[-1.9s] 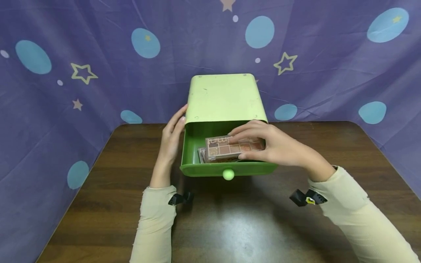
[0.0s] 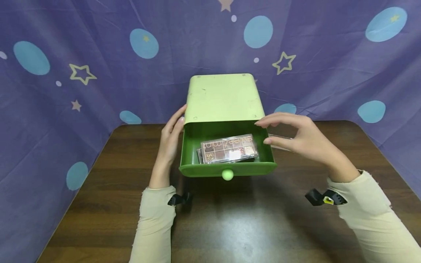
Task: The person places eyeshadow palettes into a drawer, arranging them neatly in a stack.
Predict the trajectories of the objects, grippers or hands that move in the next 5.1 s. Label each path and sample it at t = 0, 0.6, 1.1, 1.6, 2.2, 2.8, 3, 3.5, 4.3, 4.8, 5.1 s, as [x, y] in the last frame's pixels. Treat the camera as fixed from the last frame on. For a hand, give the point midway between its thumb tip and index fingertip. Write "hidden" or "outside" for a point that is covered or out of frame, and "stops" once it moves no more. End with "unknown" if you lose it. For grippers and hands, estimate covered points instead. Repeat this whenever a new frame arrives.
eyeshadow palette with pink shades: hidden [281, 143] [281, 143] [281, 143] [281, 143] [280, 142] [280, 143] [283, 144] [290, 144] [297, 143] [297, 142]
right hand: [257, 135] [278, 136] [285, 135] [286, 134] [279, 140] [273, 143] [273, 143] [277, 145] [286, 147] [295, 148] [297, 147]

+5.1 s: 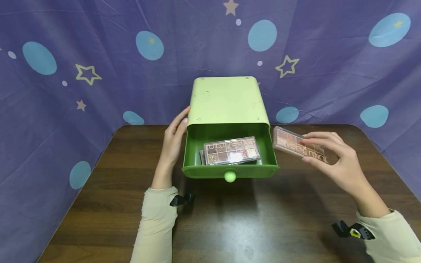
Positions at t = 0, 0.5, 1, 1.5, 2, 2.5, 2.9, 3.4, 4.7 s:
eyeshadow palette with pink shades: [300, 145] [286, 146] [261, 146] [245, 145] [236, 149] stops
right hand: [299, 150] [283, 150] [260, 152] [242, 148] [231, 151] [230, 151] [232, 148] [243, 146] [231, 182]

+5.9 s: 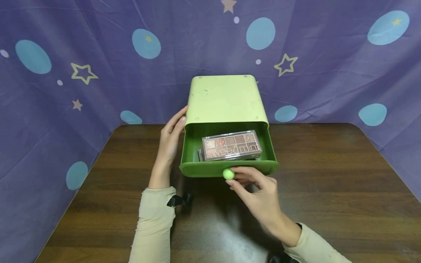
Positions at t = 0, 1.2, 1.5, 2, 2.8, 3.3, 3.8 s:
eyeshadow palette with pink shades: [232, 145] [231, 132] [231, 129] [229, 126] hidden hidden hidden
green plastic drawer with round knob: [228, 168] [228, 152] [227, 148] [226, 140] [226, 132] stops
right hand: [225, 177] [224, 160] [223, 155] [221, 146] [220, 138] stops

